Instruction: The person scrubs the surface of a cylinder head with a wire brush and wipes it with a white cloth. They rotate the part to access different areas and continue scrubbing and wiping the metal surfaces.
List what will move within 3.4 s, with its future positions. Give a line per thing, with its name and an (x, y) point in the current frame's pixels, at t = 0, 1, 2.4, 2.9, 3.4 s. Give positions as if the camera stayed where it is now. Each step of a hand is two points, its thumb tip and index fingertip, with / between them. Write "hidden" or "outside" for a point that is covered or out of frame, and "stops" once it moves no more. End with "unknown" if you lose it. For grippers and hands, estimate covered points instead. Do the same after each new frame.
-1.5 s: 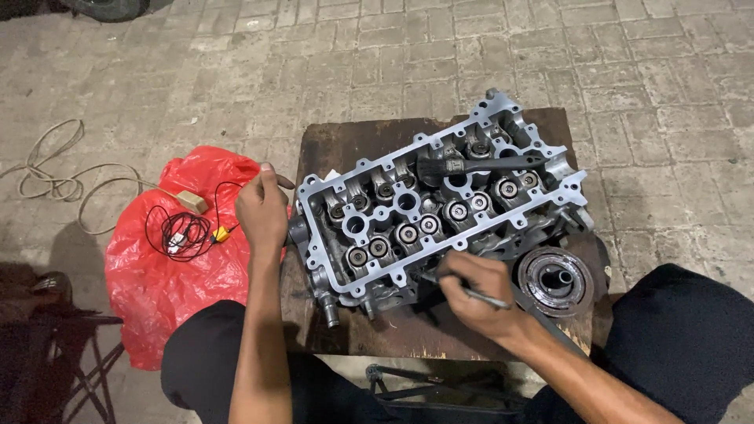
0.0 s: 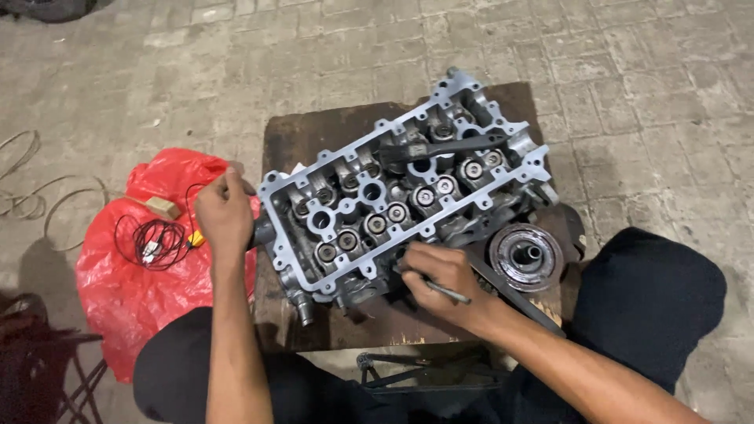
left hand: (234, 172)/(256, 193) (215, 174)/(240, 199) (243, 172)/(247, 200) (254, 173)/(252, 194) (256, 178)/(256, 191)

